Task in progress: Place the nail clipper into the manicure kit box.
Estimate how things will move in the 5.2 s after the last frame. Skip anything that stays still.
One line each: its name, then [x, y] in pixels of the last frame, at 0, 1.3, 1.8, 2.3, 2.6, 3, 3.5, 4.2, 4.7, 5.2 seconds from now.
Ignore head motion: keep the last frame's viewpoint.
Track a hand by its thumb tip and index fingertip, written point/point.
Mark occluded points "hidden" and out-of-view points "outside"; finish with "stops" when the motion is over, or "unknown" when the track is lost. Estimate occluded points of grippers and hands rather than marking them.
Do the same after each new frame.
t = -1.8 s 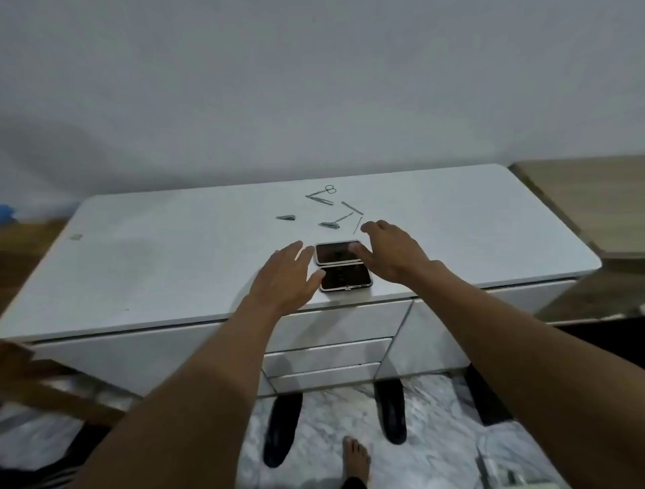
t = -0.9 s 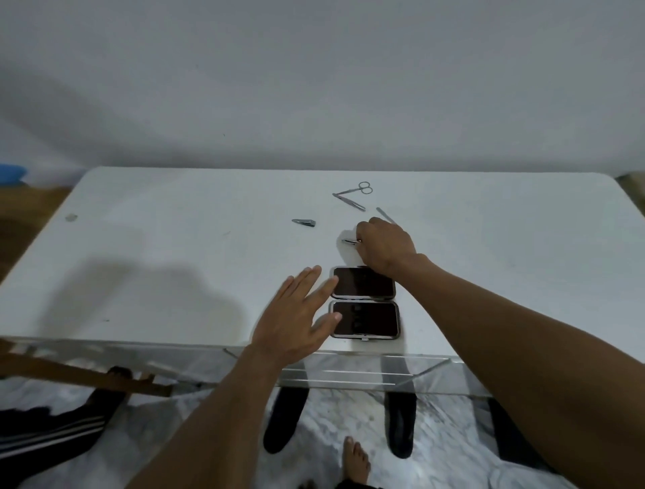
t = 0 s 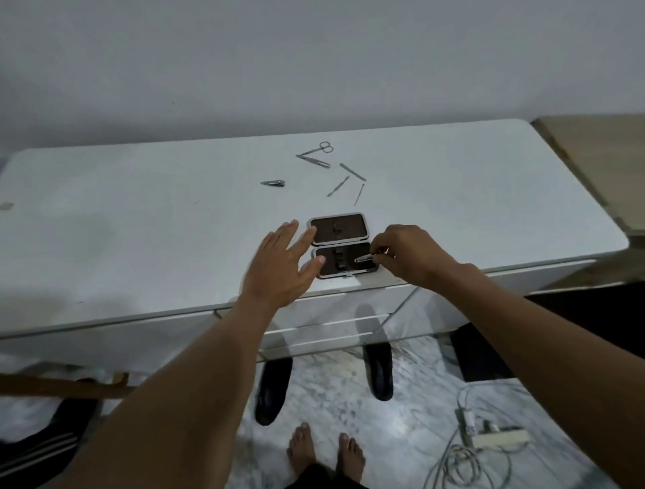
large silver nail clipper: [366, 257] [339, 266] stops
small silver nail clipper: [273, 184] [273, 184] [273, 184] [273, 184] [273, 183] [299, 188] [372, 239] [347, 251] [339, 251] [337, 251]
right hand: [377, 253]/[373, 254] [352, 255]/[350, 259] [311, 190]/[313, 188] [285, 178]/[288, 172] [283, 181]/[286, 184] [308, 183]/[307, 187] [371, 241]/[365, 241] [357, 247]/[355, 248] [349, 247]/[346, 245] [347, 248]/[344, 245]

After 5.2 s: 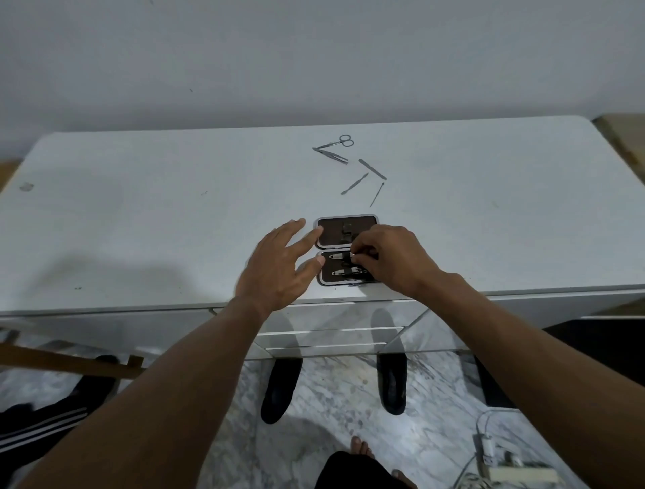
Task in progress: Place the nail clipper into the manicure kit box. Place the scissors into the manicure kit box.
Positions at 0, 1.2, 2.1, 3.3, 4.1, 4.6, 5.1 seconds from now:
small metal scissors: [337, 142] [338, 142] [339, 143] [390, 252] [384, 260] [377, 260] [360, 262]
right hand: [355, 254]/[353, 249] [352, 132]/[352, 135] [351, 141]/[353, 134] [402, 259]/[400, 256] [399, 260]/[396, 260] [388, 252]/[387, 253] [375, 258]/[372, 263]

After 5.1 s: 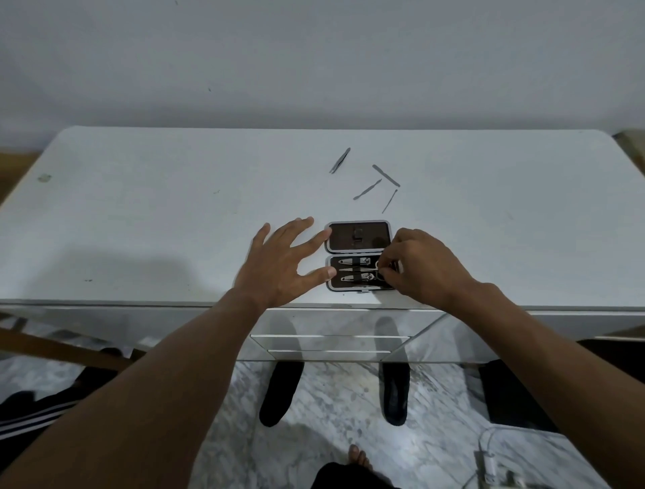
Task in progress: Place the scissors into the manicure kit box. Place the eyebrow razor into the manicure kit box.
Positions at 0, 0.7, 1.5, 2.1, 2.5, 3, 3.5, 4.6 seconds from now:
metal tweezers: [341, 160] [341, 160] [341, 160] [330, 152] [339, 174] [387, 232] [382, 234] [357, 237]
right hand: [385, 266]/[382, 270] [379, 263]/[376, 269] [382, 188]/[377, 196] [338, 161]/[338, 158] [359, 175]/[348, 172] [401, 231]/[400, 229] [393, 231]/[391, 230] [379, 233]/[367, 231]

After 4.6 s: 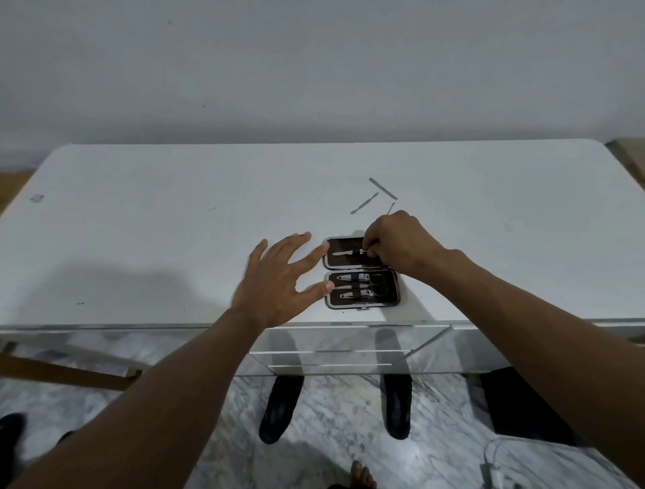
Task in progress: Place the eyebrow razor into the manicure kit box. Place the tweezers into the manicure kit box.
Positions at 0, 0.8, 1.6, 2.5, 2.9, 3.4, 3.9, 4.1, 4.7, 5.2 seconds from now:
flat metal eyebrow razor: hidden hidden hidden hidden [384, 171] [375, 222] [381, 256] stops
right hand: [378, 248]/[365, 246] [374, 248]/[361, 244] [373, 235]/[367, 241] [380, 188]/[391, 176] [381, 181]/[393, 179] [383, 228]/[380, 225] [392, 254]/[392, 255] [393, 255]/[390, 255] [406, 249]/[392, 253] [399, 252]/[385, 253]

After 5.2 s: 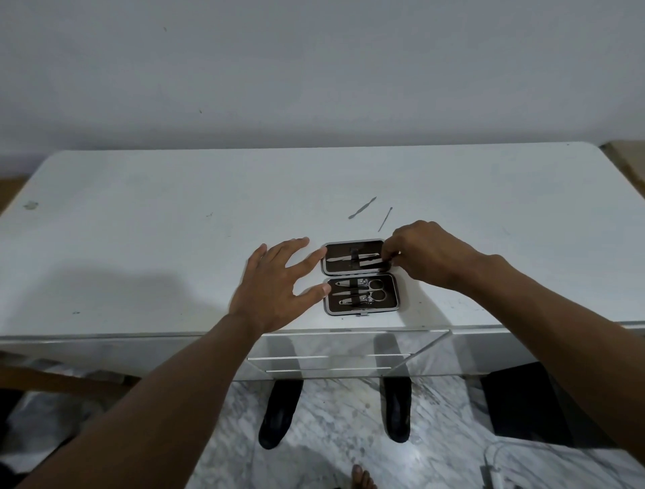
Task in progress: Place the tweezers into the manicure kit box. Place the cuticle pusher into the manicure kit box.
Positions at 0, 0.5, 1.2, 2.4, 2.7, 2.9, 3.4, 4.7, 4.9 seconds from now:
flat metal eyebrow razor: [378, 261] [366, 264] [352, 266] stops
metal cuticle pusher: [363, 208] [363, 208] [363, 208] [356, 205] [356, 201] [358, 195] [377, 226] [365, 247] [358, 248]
right hand: [397, 257]/[384, 258] [398, 257]/[383, 263] [377, 261]/[359, 264] [367, 202]/[366, 204] [361, 206]/[368, 200] [361, 202]/[369, 196] [386, 226]/[379, 226] [382, 241]/[373, 246] [378, 240]/[370, 248]

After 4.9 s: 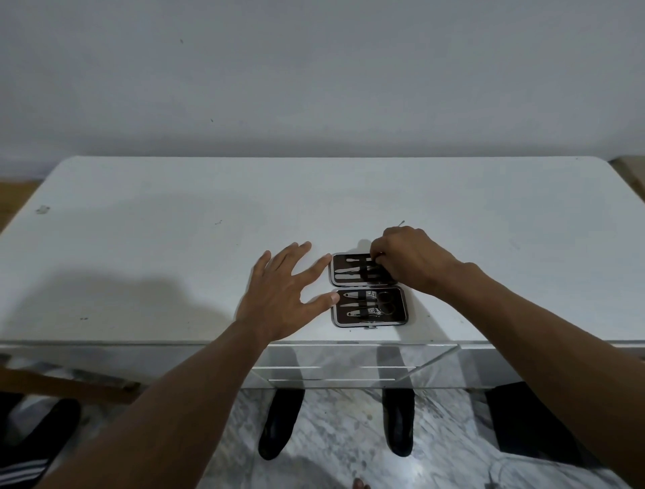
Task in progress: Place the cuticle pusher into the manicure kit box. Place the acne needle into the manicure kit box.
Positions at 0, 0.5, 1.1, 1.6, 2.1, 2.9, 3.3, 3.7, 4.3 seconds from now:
thin metal acne needle: [401, 224] [401, 224] [393, 232] [397, 230] [399, 228] [396, 263] [392, 263] [390, 262] [377, 262]
right hand: [387, 252]/[379, 259] [379, 253]/[369, 255] [406, 232]/[394, 226] [415, 229]/[405, 232] [401, 238]/[414, 238] [413, 259]/[403, 263] [405, 253]/[398, 258] [403, 255]/[396, 260] [393, 254]/[387, 258]

